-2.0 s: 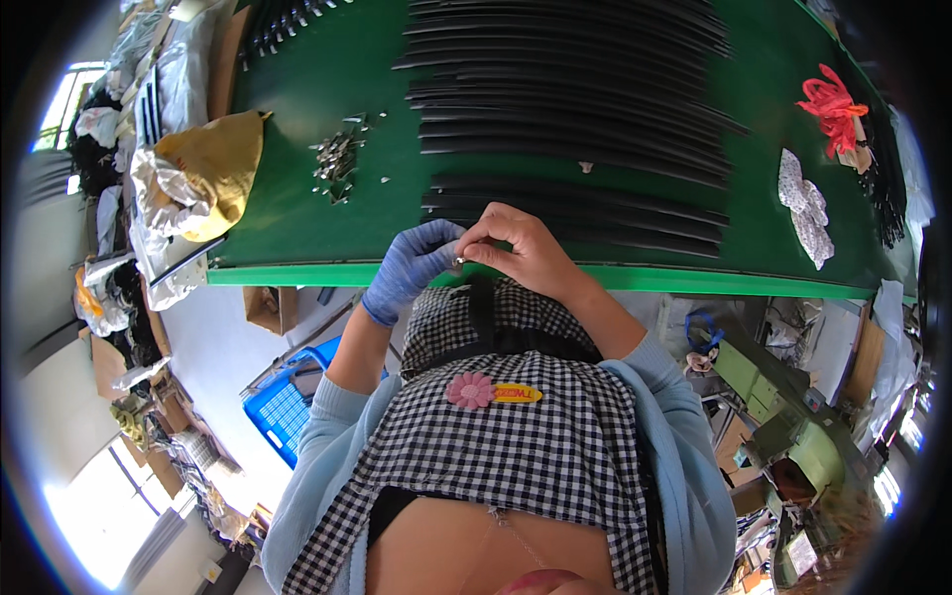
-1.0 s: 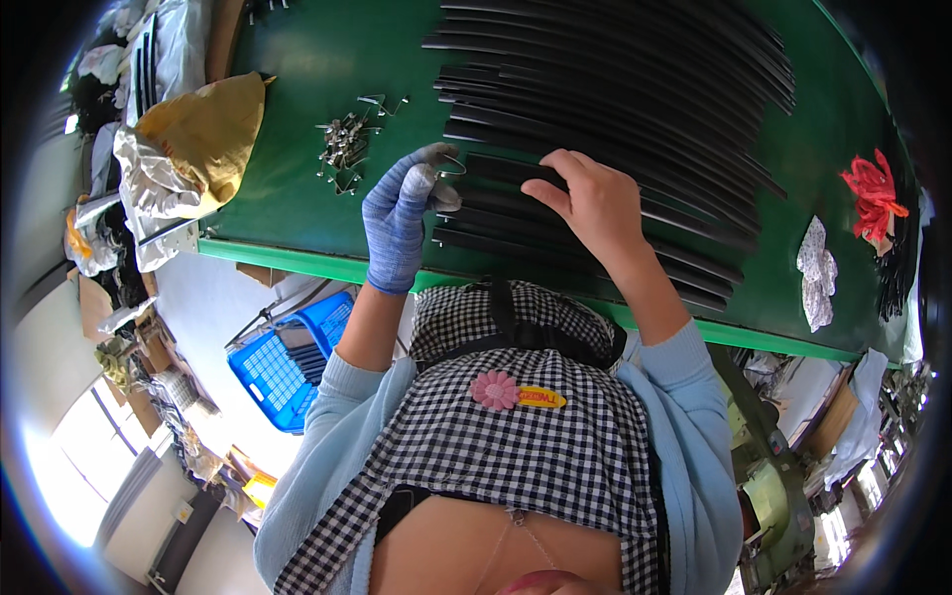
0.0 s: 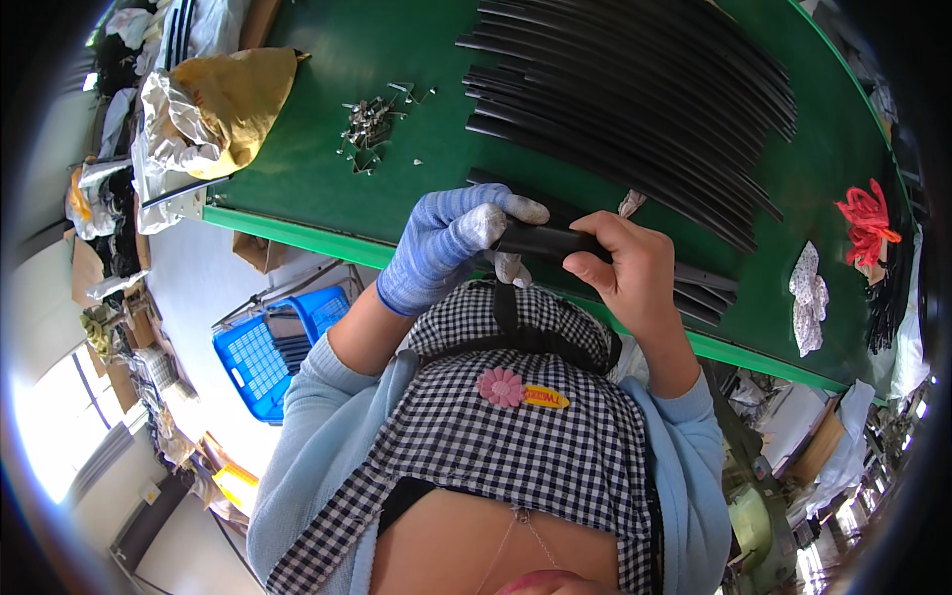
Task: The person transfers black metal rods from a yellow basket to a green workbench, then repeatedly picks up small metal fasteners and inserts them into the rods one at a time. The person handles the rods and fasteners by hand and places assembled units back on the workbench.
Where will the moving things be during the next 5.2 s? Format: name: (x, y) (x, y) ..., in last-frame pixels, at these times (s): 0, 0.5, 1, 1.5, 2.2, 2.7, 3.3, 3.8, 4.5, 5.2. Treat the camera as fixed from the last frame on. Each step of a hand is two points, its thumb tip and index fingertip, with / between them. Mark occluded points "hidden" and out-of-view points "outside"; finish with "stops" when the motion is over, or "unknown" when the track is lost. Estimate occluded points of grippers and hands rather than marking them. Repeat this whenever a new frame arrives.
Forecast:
black metal rod: (617, 250) (616, 255) (615, 215) (618, 211) (618, 211) (618, 211) (618, 211) hidden hidden hidden
black metal rod: (622, 168) (622, 168) (622, 168) (622, 168) (622, 168) (622, 168) (622, 168) (619, 198) (617, 257) (611, 249)
metal spring clip fastener: hidden hidden hidden (367, 160) (402, 153) (463, 193) (462, 132) (456, 149) hidden hidden
left hand: (483, 215)/(536, 207) (480, 234)/(532, 218) (390, 181)/(378, 171) (380, 165)/(369, 163) (394, 170)/(405, 170) (454, 196)/(450, 184) (453, 122)/(459, 123) (433, 142)/(446, 130) (465, 213)/(511, 196) (409, 186)/(403, 166)
right hand: (550, 263)/(578, 236) (545, 267)/(571, 243) (531, 175)/(540, 167) (546, 185)/(544, 177) (452, 153)/(445, 146) (478, 166)/(467, 167) (532, 178)/(536, 162) (560, 166)/(585, 189) (585, 230)/(613, 265) (561, 213)/(584, 229)

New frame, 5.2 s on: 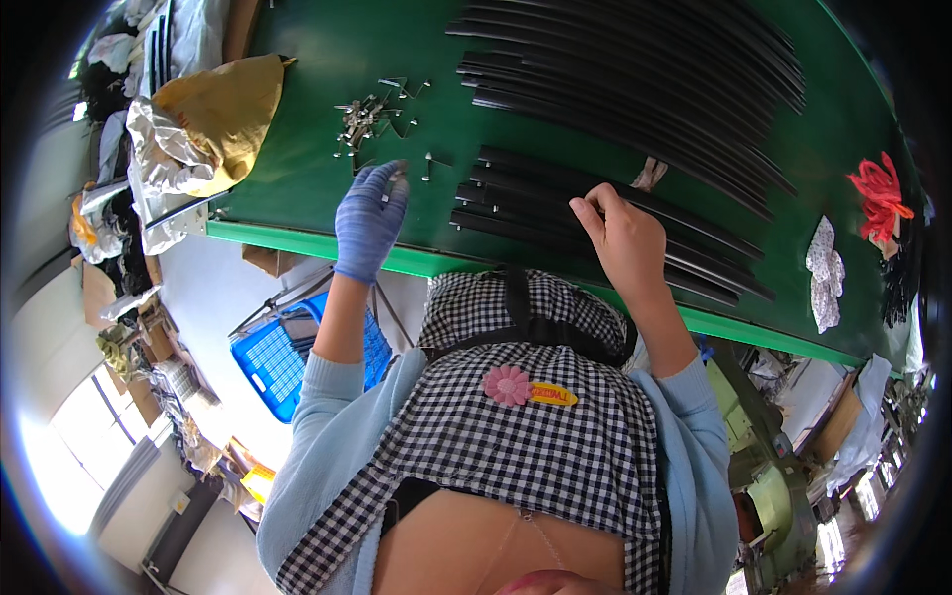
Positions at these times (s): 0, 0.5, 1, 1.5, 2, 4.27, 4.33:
black metal rod: (632, 140) (632, 140) (632, 140) (634, 139) (606, 177) (628, 178) (629, 179)
metal spring clip fastener: (431, 165) (429, 161) (526, 212) (498, 176) (416, 137) hidden hidden
left hand: (411, 185)/(403, 164) (424, 171)/(413, 163) (521, 248)/(518, 184) (471, 180)/(475, 171) (388, 143)/(407, 131) (460, 187)/(448, 179) (468, 192)/(455, 185)
right hand: (571, 202)/(596, 216) (543, 189)/(555, 185) (521, 208)/(513, 212) (563, 138)/(580, 112) (579, 190)/(598, 162) (586, 176)/(599, 157) (583, 173)/(595, 153)

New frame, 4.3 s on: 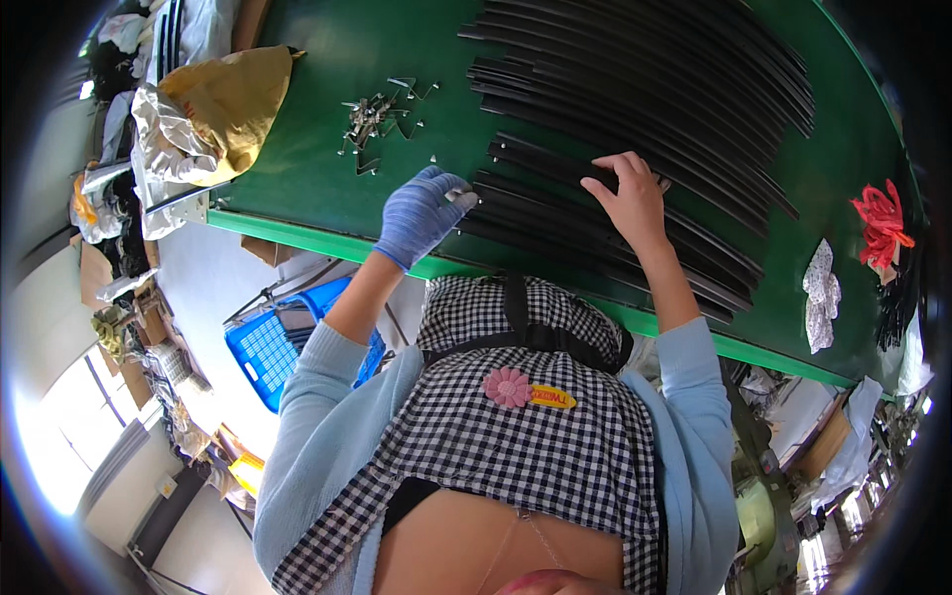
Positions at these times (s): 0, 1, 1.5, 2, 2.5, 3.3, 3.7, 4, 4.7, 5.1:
black metal rod: (632, 193) (654, 211) (654, 211) (654, 211) (654, 211) hidden hidden hidden hidden hidden
black metal rod: (635, 152) (635, 152) (635, 152) (635, 152) (636, 155) (626, 216) (635, 238) (637, 233) (632, 257) (632, 268)
metal spring clip fastener: hidden hidden hidden hidden (479, 115) (470, 172) (480, 177) (486, 180) (493, 181) (504, 188)
left hand: (470, 197)/(458, 189) (429, 200)/(444, 190) (429, 124)/(393, 115) (418, 153)/(415, 121) (462, 104)/(473, 101) (446, 173)/(491, 145) (457, 189)/(515, 171) (470, 209)/(476, 162) (487, 212)/(488, 187) (496, 209)/(497, 189)
right hand: (586, 183)/(600, 164) (557, 256)/(552, 216) (539, 176)/(548, 146) (549, 191)/(550, 172) (588, 151)/(605, 136) (609, 204)/(628, 220) (617, 229)/(638, 241) (630, 224)/(642, 257) (623, 228)/(629, 271) (631, 240)/(632, 283)

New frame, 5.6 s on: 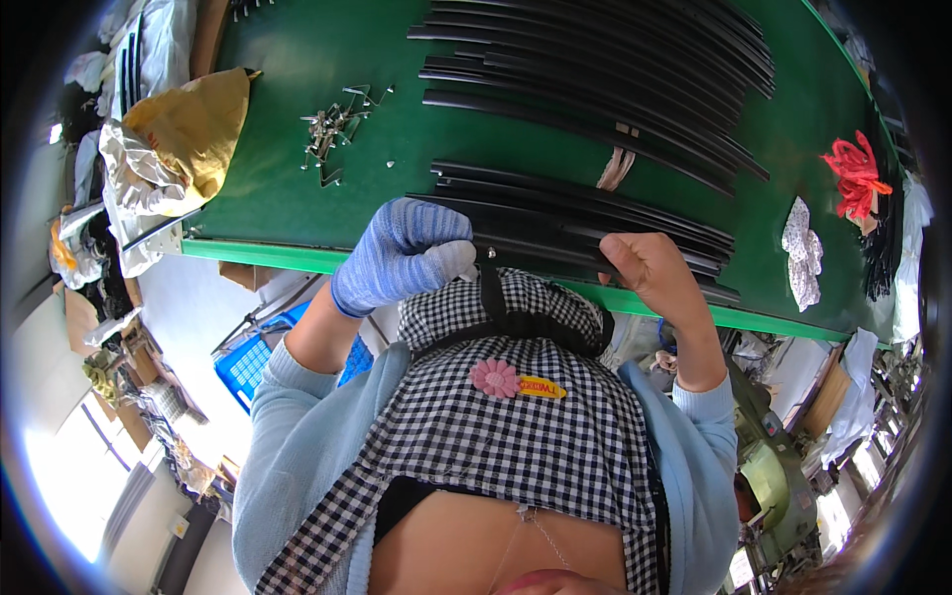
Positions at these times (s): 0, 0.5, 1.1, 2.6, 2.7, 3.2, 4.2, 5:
black metal rod: (607, 259) (595, 216) (609, 209) hidden hidden hidden hidden hidden
black metal rod: (589, 128) (589, 128) (589, 128) (599, 184) (609, 193) (611, 241) (582, 223) (586, 220)
metal spring clip fastener: hidden hidden (526, 193) (427, 159) (439, 164) hidden hidden hidden
left hand: (472, 260)/(453, 270) (387, 98)/(381, 83) (519, 208)/(519, 179) (403, 157)/(419, 137) (418, 174)/(443, 137) (433, 213)/(494, 201) (351, 182)/(345, 169) (419, 188)/(418, 174)
right hand: (598, 239)/(612, 274) (549, 215)/(575, 206) (533, 177)/(513, 213) (570, 156)/(606, 193) (581, 171)/(616, 209) (597, 216)/(627, 247) (534, 196)/(561, 201) (463, 180)/(438, 212)

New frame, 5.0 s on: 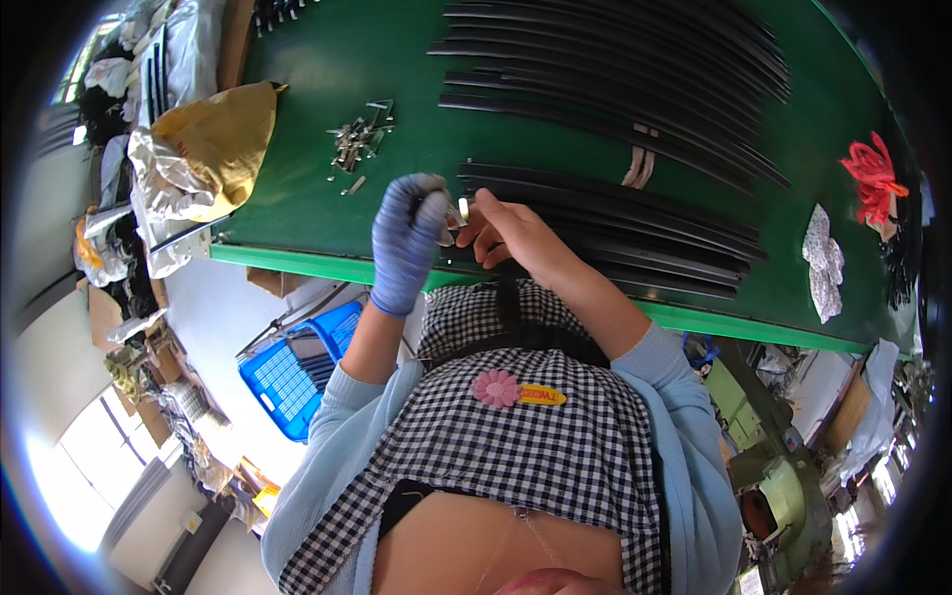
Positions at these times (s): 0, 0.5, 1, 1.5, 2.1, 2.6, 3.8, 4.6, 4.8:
black metal rod: (602, 128) (602, 128) (598, 142) (575, 203) (569, 277) (565, 300) (572, 343) (566, 345) (559, 346)
metal spring clip fastener: (460, 213) (497, 207) (426, 164) (404, 176) (443, 230) hidden hidden hidden hidden
left hand: (438, 200)/(437, 187) (505, 223)/(494, 180) (402, 155)/(421, 148) (380, 184)/(413, 140) (411, 214)/(492, 208) (431, 259)/(485, 251) (498, 330)/(491, 303) (498, 345)/(488, 304) (504, 354)/(489, 317)
right hand: (480, 192)/(458, 224) (503, 187)/(500, 224) (536, 142)/(553, 120) (561, 221)/(588, 184) (572, 301)/(598, 263) (566, 320)/(592, 284) (607, 341)/(581, 361) (606, 349)/(578, 358) (612, 352)/(583, 367)

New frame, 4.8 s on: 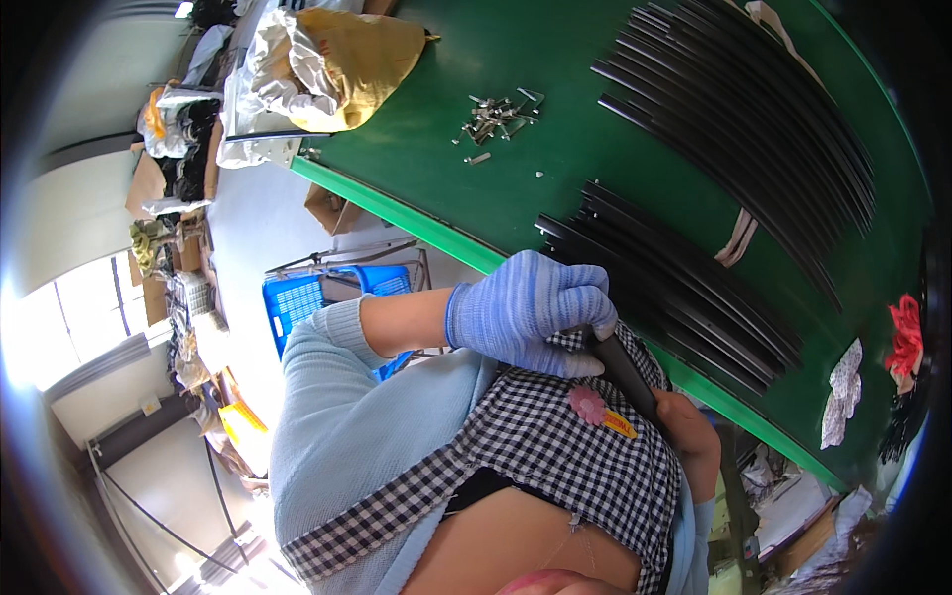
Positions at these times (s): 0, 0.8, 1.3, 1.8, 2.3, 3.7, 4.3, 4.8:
black metal rod: (628, 379) (657, 405) (699, 377) (722, 373) (705, 371) (706, 370) (703, 356) (669, 348)
metal spring clip fastener: hidden hidden hidden hidden hidden hidden (740, 278) (667, 288)
small silver screw: hidden hidden hidden hidden hidden (714, 323) (672, 208) (634, 137)
left hand: (593, 368)/(599, 330) (621, 380)/(647, 351) (515, 93)/(519, 81) (506, 90)/(509, 82) (506, 92)/(506, 74) (693, 321)/(698, 304) (638, 208)/(632, 196) (660, 265)/(651, 278)
right hand: (662, 402)/(625, 408) (674, 396)/(621, 399) (747, 338)/(685, 322) (768, 339)/(763, 303) (756, 323)/(735, 304) (743, 331)/(713, 300) (747, 299)/(739, 255) (673, 310)/(683, 267)

